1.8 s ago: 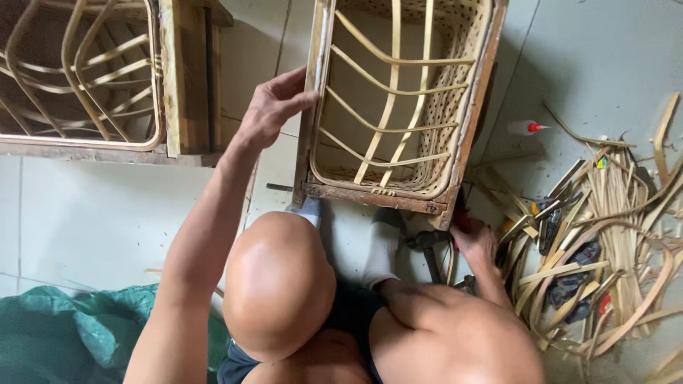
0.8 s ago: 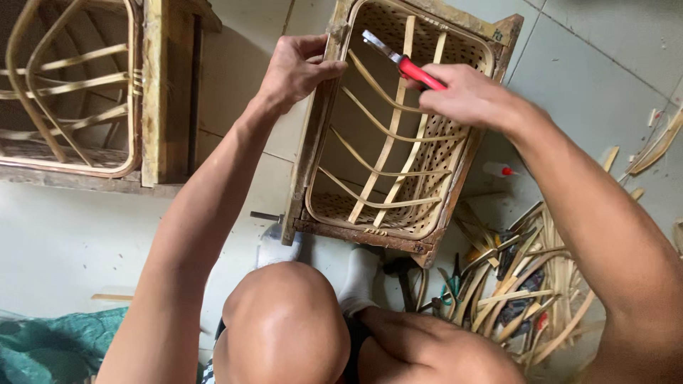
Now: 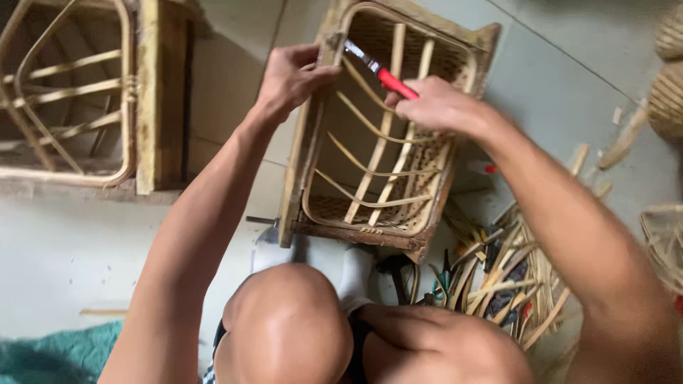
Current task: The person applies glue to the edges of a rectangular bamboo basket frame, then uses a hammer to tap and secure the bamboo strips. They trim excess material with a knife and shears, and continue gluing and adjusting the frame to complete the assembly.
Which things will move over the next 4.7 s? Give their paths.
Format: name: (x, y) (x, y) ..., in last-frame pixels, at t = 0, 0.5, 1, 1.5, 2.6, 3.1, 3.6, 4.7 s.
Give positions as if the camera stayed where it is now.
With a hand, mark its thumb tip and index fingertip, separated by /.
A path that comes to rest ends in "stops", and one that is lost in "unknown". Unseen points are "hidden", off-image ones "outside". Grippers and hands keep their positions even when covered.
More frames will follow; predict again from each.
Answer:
red-handled pliers: (384, 76) (496, 171) (467, 204) stops
dark metal hammer: (396, 274) (396, 274) (396, 274) (396, 274) (396, 274) (396, 274) (396, 274) (449, 269)
left hand: (337, 68)/(330, 44) (370, 46)/(379, 22) (421, 37)/(437, 30) (415, 48)/(444, 38) (388, 46)/(398, 45) unknown
right hand: (406, 113)/(393, 105) (488, 191)/(472, 183) (452, 226)/(461, 217) (397, 69)/(402, 60) (440, 79)/(437, 54) unknown

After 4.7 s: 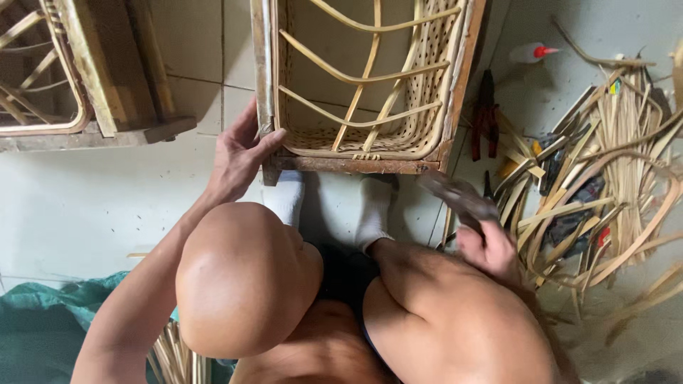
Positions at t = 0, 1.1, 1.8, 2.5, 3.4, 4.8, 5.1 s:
dark metal hammer: (461, 203) (269, 113) (430, 158) (513, 4) outside (459, 185) (459, 185)
small glue bottle with red nozzle: (530, 52) (530, 52) (530, 52) (530, 52) (530, 52) (530, 52) (552, 37)
left hand: (282, 133)/(266, 88) (227, 105)/(269, 94) (311, 158)/(302, 118) (317, 170)/(320, 130) (315, 174)/(314, 136) (309, 170)/(311, 134) (309, 171)/(310, 133)
right hand: (451, 223)/(459, 207) (299, 138)/(293, 113) (430, 182)/(435, 170) (503, 45)/(491, 51) outside (494, 89)/(528, 81) (520, 39)/(526, 38)

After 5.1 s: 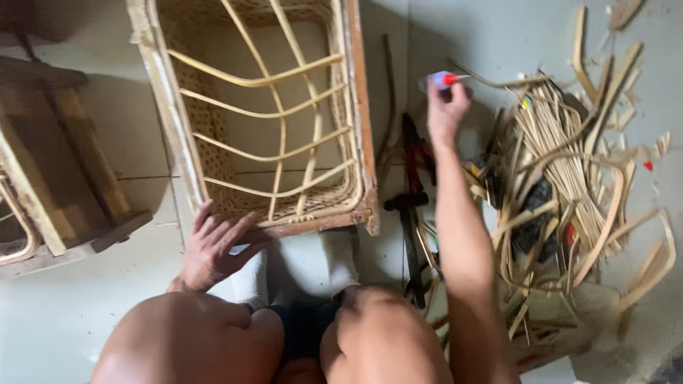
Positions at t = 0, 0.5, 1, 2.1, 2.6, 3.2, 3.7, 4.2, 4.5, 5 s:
small glue bottle with red nozzle: (442, 81) outside outside outside outside outside outside outside outside outside
left hand: (263, 243)/(252, 213) (208, 169)/(185, 152) (218, 40)/(172, 15) (218, 42)/(181, 18) (220, 42)/(182, 17) (218, 44)/(180, 17) (218, 47)/(181, 18) (219, 47)/(192, 28) (219, 48)/(193, 31) (213, 46)/(182, 25)
right hand: (430, 78)/(436, 75) outside (288, 26)/outside outside outside outside outside outside outside (395, 15)/outside

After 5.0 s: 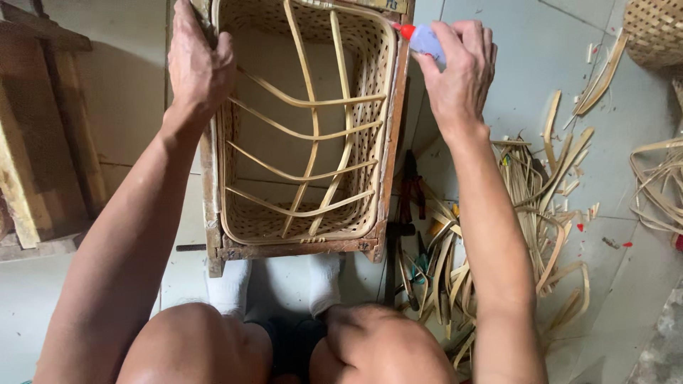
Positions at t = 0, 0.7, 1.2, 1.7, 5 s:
small glue bottle with red nozzle: (424, 41) (413, 96) (400, 109) (396, 118) (382, 233)
left hand: (220, 32)/(190, 0) (221, 34)/(202, 19) (219, 35)/(199, 20) (216, 33)/(203, 29) unknown
right hand: (421, 60)/(436, 27) (406, 97)/(410, 100) (403, 105)/(397, 116) (399, 115)/(393, 126) (384, 230)/(379, 236)

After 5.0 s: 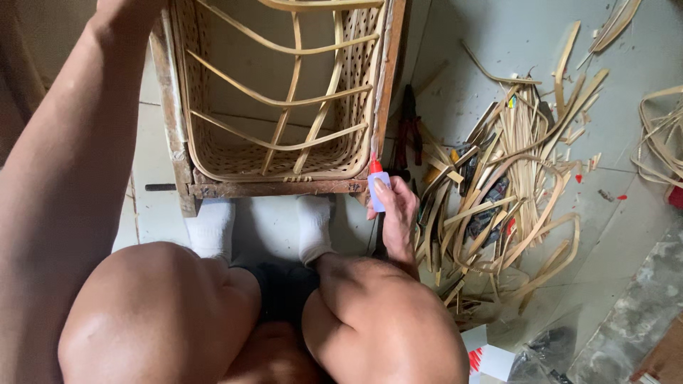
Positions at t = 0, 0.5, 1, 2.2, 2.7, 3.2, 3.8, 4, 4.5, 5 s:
small glue bottle with red nozzle: (379, 188) (377, 195) (386, 196) (359, 192) (338, 191) (314, 193) (294, 196) (289, 196) (269, 201) (296, 186)
right hand: (381, 185)/(376, 191) (379, 192)/(375, 201) (381, 206)/(398, 179) (363, 200)/(365, 177) (345, 200)/(342, 177) (323, 203)/(317, 179) (301, 206)/(295, 182) (302, 206)/(293, 183) (277, 211)/(271, 186) (299, 195)/(297, 169)

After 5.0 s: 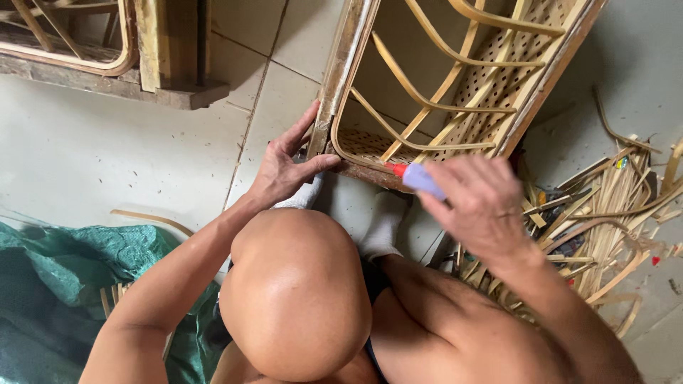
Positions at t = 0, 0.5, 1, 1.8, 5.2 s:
small glue bottle with red nozzle: (420, 179) (369, 88) (352, 87) (373, 34) hidden
right hand: (419, 188)/(429, 164) (384, 85)/(367, 67) (359, 81)/(349, 64) (391, 23)/(379, 11) unknown

